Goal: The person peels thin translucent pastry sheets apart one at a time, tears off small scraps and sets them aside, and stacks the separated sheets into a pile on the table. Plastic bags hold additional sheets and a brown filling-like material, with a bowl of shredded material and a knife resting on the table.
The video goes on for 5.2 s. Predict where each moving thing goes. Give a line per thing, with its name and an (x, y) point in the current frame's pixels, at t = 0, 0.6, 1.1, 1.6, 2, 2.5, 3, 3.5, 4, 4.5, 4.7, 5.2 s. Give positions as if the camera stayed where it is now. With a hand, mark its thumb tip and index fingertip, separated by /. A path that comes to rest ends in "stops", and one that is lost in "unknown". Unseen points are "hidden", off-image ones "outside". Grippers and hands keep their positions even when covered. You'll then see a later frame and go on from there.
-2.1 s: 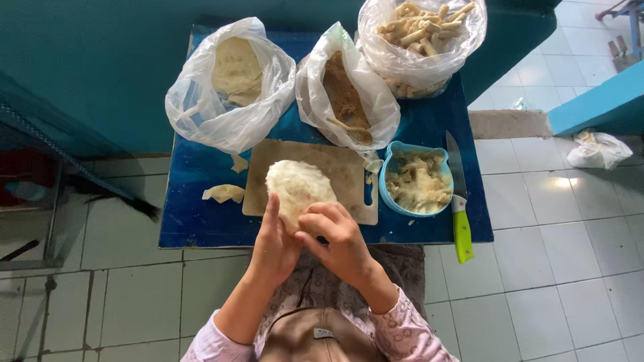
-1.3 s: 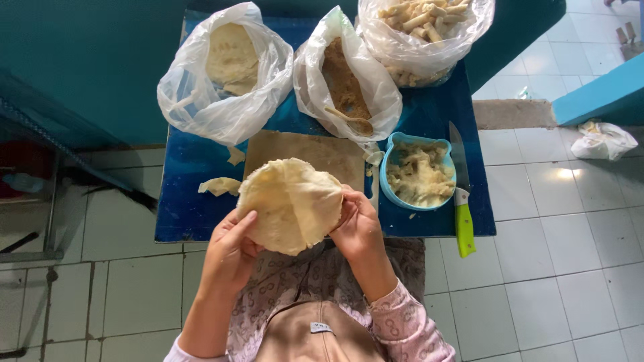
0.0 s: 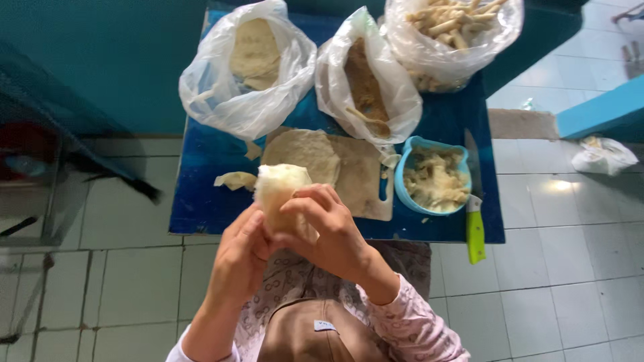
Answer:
thin round pastry sheet: (283, 196) (316, 217) (321, 212) (324, 210) (322, 211) (310, 210) (302, 208) (229, 193) (298, 152) stops
thin round pastry sheet: hidden hidden hidden hidden hidden hidden hidden (392, 203) (426, 206) (316, 187) (319, 192) (320, 200)
left hand: (255, 217)/(270, 201) (310, 232)/(306, 217) (316, 236)/(313, 229) (319, 239)/(320, 222) (311, 238)/(314, 228) (305, 215)/(309, 203) (277, 207)/(284, 200) (190, 187)/(199, 170) (278, 154)/(263, 129) (274, 192)/(312, 182) (277, 202)/(313, 187) (299, 205)/(314, 200)
right hand: (289, 229)/(294, 206) (324, 234)/(322, 225) (329, 240)/(325, 238) (334, 227)/(330, 227) (326, 226)/(325, 224) (328, 223)/(329, 216) (341, 209)/(341, 202) (437, 207)/(423, 189) (464, 211)/(457, 186) (301, 231)/(303, 219) (306, 232)/(308, 222) (321, 219)/(316, 220)

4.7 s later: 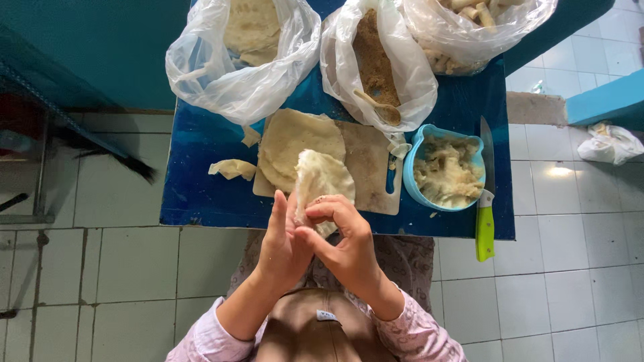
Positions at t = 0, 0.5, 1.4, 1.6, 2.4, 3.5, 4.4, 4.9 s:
thin round pastry sheet: (322, 186) (323, 192) (316, 188) (317, 191) (324, 196) (125, 213) (355, 192) (349, 202)
thin round pastry sheet: hidden hidden hidden hidden hidden (340, 136) (242, 155) (242, 155)
left hand: (276, 196)/(315, 179) (301, 199)/(317, 193) (291, 206)/(297, 199) (305, 215)/(304, 210) (291, 195)/(286, 188) (78, 220)/(91, 211) (330, 169)/(328, 157) (296, 112)/(299, 106)
right hand: (308, 229)/(311, 218) (323, 214)/(318, 215) (337, 196)/(332, 194) (334, 202)/(331, 190) (348, 194)/(344, 181) (322, 179)/(331, 161) (373, 182)/(379, 167) (314, 120)/(318, 117)

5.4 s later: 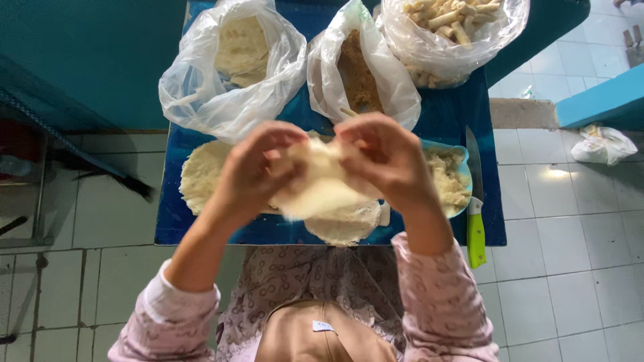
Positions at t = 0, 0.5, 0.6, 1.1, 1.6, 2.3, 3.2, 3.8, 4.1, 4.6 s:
thin round pastry sheet: hidden (295, 154) (295, 154) (295, 154) (284, 175) (270, 153) (284, 182) (278, 178) (293, 179) (267, 147)
thin round pastry sheet: (317, 181) (345, 211) (345, 210) (344, 205) stops
thin round pastry sheet: hidden hidden hidden hidden hidden hidden hidden hidden (227, 189) (197, 210)
left hand: (301, 173)/(298, 143) (319, 192)/(319, 172) (321, 183)/(320, 162) (310, 171)/(307, 146) (275, 150)/(276, 144) (258, 151)/(267, 141) (275, 186)/(277, 178) (243, 180)/(253, 179) (182, 186)/(198, 171) (166, 205)/(159, 203)
right hand: (347, 162)/(345, 137) (357, 196)/(361, 176) (354, 188)/(358, 164) (359, 182)/(366, 156) (295, 139)/(275, 112) (275, 181)/(280, 162) (289, 185)/(285, 184) (303, 166)/(297, 164) (341, 159)/(335, 155) (268, 176)/(256, 158)

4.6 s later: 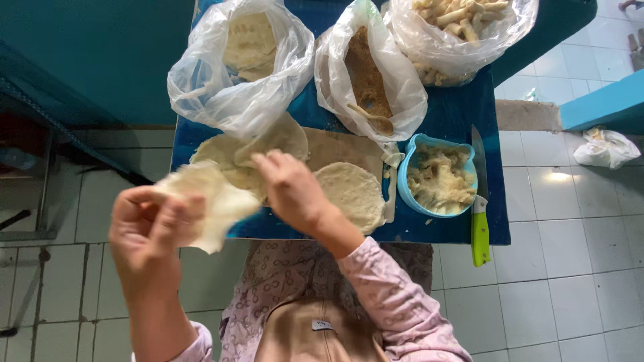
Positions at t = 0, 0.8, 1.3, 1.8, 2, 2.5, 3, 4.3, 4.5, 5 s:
thin round pastry sheet: (274, 143) (277, 142) (277, 142) (273, 140) (275, 144) (281, 166) (344, 159) (343, 200) (341, 201) (347, 190)
thin round pastry sheet: (223, 161) (223, 161) (223, 161) (223, 161) (223, 161) (223, 161) (223, 161) (223, 161) (223, 161) (238, 177)
thin round pastry sheet: (206, 201) (353, 214) (346, 203) (346, 203) (346, 203) (346, 203) (346, 203) hidden hidden hidden
left hand: (173, 198)/(165, 196) (325, 197)/(323, 191) (304, 168)/(302, 159) (240, 162)/(238, 138) (252, 157)/(259, 128) (266, 159)/(267, 142) (325, 184)/(329, 176) (332, 215)/(340, 197) (333, 215)/(334, 183) (216, 155)/(209, 150)
right hand: (274, 172)/(262, 154) (373, 200)/(371, 196) (367, 183)/(381, 161) (272, 164)/(278, 160) (283, 160)/(291, 152) (313, 142)/(316, 135) (373, 187)/(369, 177) (358, 193)/(350, 179) (351, 192)/(344, 174) (321, 204)/(315, 190)

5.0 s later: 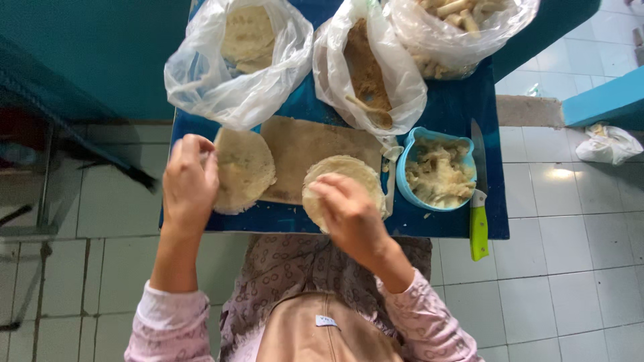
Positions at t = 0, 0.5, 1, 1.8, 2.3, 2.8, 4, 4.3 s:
thin round pastry sheet: (234, 170) (301, 196) (299, 191) (299, 191) (298, 190) (295, 190) (297, 202) (301, 203)
left hand: (215, 150)/(208, 145) (298, 206)/(296, 191) (308, 206)/(303, 199) (305, 207)/(300, 202) (296, 208)/(299, 207) (294, 204)/(297, 202) (296, 193)/(293, 187) (294, 203)/(296, 194)
right hand: (320, 199)/(314, 184) (320, 192)/(310, 190) (316, 204)/(315, 194) (317, 201)/(311, 196) (313, 206)/(310, 206) (314, 207)/(311, 208) (316, 205)/(315, 182) (313, 198)/(307, 183)

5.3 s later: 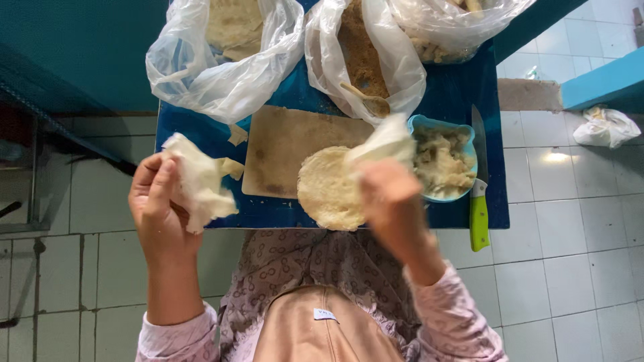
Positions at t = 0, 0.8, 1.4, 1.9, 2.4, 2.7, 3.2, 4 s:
thin round pastry sheet: (384, 149) (343, 179) (340, 187) (343, 173) (343, 173) (343, 173) hidden hidden
thin round pastry sheet: (198, 183) (257, 213) (270, 222) (285, 267) (345, 252) (347, 212) (342, 186) (324, 178)
left hand: (167, 167)/(172, 162) (314, 181)/(310, 188) (309, 189)/(299, 192) (325, 230)/(314, 225) (311, 235)/(309, 226) (321, 203)/(325, 191) (320, 169)/(312, 157) (272, 126)/(271, 119)
right hand: (364, 176)/(362, 172) (334, 216)/(323, 196) (343, 228)/(338, 216) (302, 252)/(292, 215) (371, 220)/(364, 214) (371, 197)/(363, 194) (365, 174)/(370, 162) (228, 51)/(223, 33)

